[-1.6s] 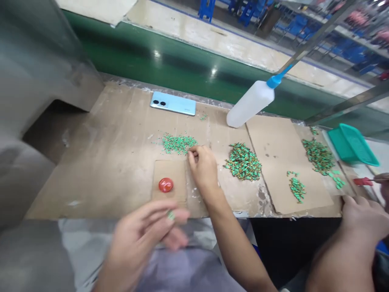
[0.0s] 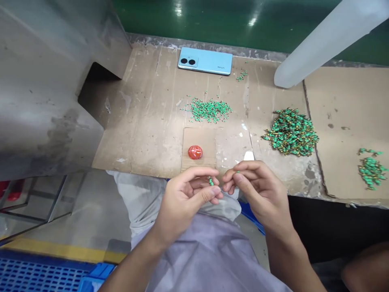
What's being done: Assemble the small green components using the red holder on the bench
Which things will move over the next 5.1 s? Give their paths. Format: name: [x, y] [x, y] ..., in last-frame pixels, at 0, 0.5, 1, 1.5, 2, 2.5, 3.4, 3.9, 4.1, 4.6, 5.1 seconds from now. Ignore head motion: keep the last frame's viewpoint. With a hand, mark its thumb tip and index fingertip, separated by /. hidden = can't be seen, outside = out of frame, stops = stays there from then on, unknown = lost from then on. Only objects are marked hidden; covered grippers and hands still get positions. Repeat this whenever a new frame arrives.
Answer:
green and gold toy figure body: [211, 182] [201, 184] [189, 187] [189, 177] [177, 169] [175, 169] [183, 176] [184, 176] [184, 177] [186, 182] [197, 187]
tiny green peg piece: hidden hidden [199, 187] [200, 179] [206, 150] [203, 153] [204, 153] [203, 154] [202, 154] [218, 158] [217, 183]
left hand: [224, 189]/[221, 177] [211, 187]/[210, 184] [199, 189]/[199, 193] [199, 180]/[198, 184] [187, 173]/[184, 158] [176, 170]/[180, 159] [187, 177]/[186, 167] [186, 178]/[188, 173] [186, 178]/[189, 174] [188, 183]/[191, 176] [201, 191]/[200, 188]
right hand: [233, 176]/[236, 172] [213, 186]/[208, 191] [203, 186]/[198, 190] [198, 182]/[197, 182] [208, 152]/[208, 154] [204, 155]/[204, 157] [204, 155]/[205, 157] [203, 155]/[204, 158] [204, 155]/[204, 158] [220, 158]/[218, 161] [218, 183]/[217, 184]

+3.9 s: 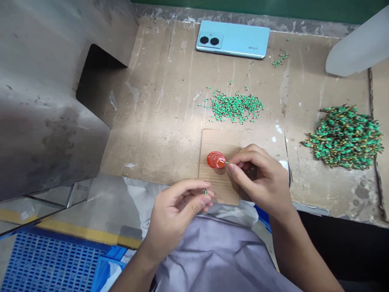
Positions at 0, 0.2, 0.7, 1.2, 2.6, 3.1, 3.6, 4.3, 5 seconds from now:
green and gold toy figure body: [205, 192] [205, 192] [207, 198] [224, 211] [235, 233] [233, 237] [236, 249] [229, 264] [224, 274]
tiny green peg piece: [227, 163] [226, 163] [246, 169] [248, 204] hidden hidden hidden hidden hidden
left hand: [207, 194]/[211, 188] [207, 194]/[211, 189] [209, 199]/[213, 192] [229, 215]/[230, 214] [244, 240]/[241, 235] [246, 245]/[239, 239] [253, 272]/[234, 248] [241, 285]/[226, 263] outside/[218, 276]
right hand: [227, 164]/[229, 169] [227, 164]/[229, 169] [249, 170]/[247, 174] [248, 203]/[250, 207] [240, 227]/[238, 235] [238, 231]/[236, 240] [235, 265]/[233, 249] [236, 267]/[235, 290] [228, 275]/[226, 288]

